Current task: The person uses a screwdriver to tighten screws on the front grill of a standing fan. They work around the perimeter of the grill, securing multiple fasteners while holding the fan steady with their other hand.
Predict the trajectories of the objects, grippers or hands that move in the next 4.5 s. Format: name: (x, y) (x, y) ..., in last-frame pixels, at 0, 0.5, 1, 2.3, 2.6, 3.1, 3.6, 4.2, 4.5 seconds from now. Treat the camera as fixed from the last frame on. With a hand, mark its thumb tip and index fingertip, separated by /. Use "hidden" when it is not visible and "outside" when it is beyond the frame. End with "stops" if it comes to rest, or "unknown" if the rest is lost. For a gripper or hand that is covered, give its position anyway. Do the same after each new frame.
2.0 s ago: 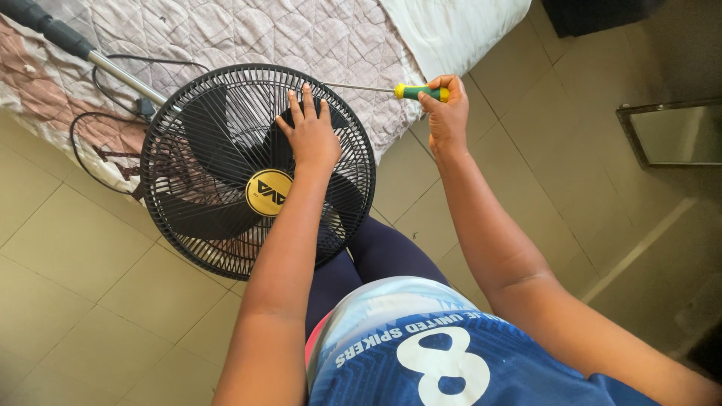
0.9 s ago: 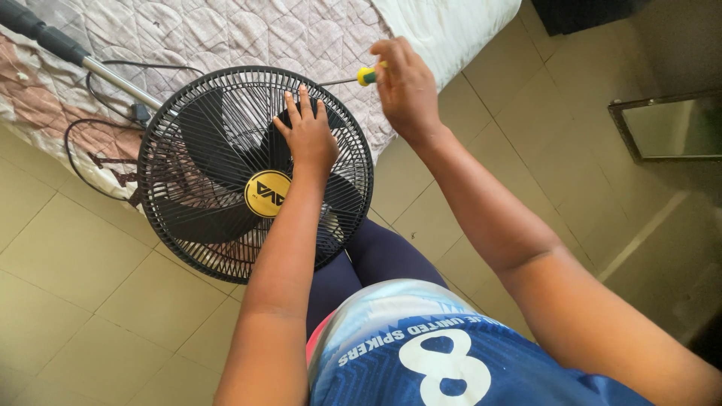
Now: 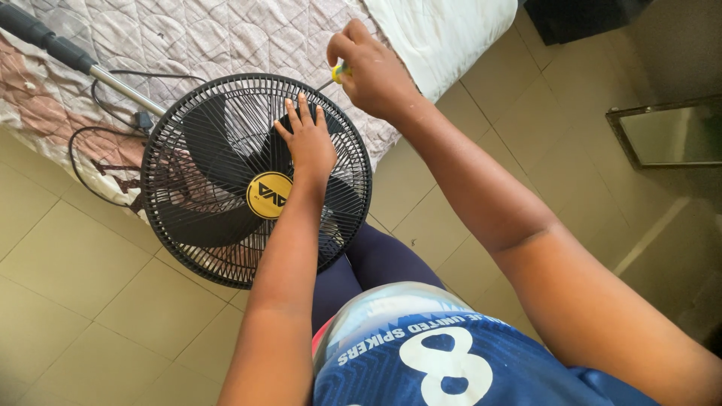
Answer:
right hand: (352, 77)/(339, 60) (340, 70)/(344, 51) (353, 69)/(350, 50) (337, 71)/(334, 47) (345, 71)/(341, 47) (347, 68)/(341, 52) (336, 69)/(339, 53) (337, 67)/(337, 48) (355, 73)/(345, 63)

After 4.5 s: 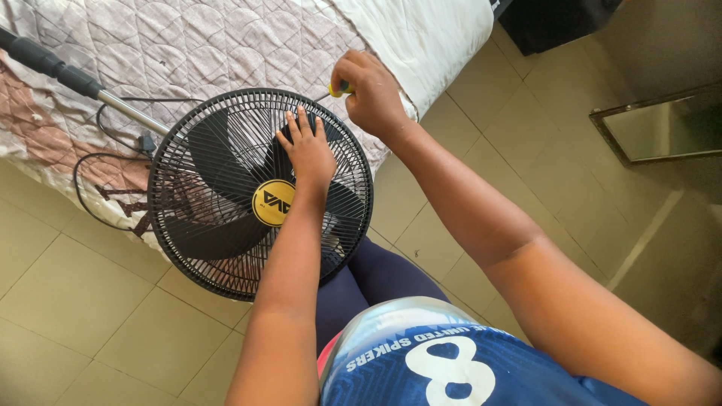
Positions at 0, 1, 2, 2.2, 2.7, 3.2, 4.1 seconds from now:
green and yellow screwdriver: (336, 89) (385, 160) (307, 133) (304, 110) (246, 49) stops
left hand: (320, 145)/(316, 117) (313, 189)/(300, 157) (147, 153)/(155, 148) (169, 118)/(183, 120) (195, 114)/(193, 104) (192, 123)/(193, 112) (191, 122)/(191, 111)
right hand: (349, 92)/(339, 84) (382, 182)/(371, 166) (330, 139)/(328, 134) (326, 117)/(326, 116) (257, 52)/(268, 47) (250, 53)/(263, 45) (252, 53)/(262, 46)

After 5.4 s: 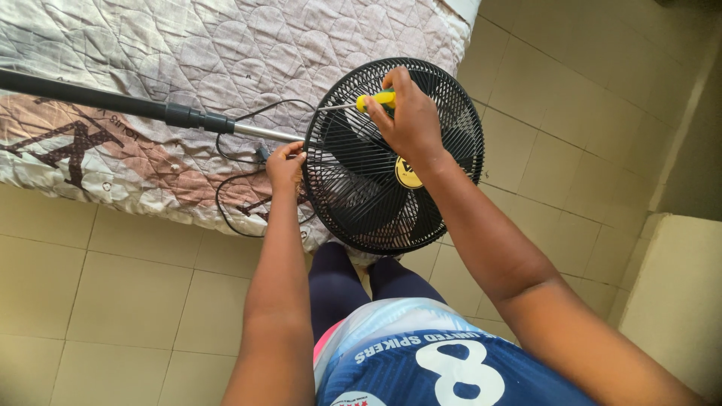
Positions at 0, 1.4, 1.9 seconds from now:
green and yellow screwdriver: (363, 104) (340, 95) (341, 98)
left hand: (306, 155)/(302, 143) (308, 159)/(306, 147) (297, 142)/(296, 138)
right hand: (370, 100)/(387, 89) (335, 102)/(336, 66) (338, 96)/(333, 77)

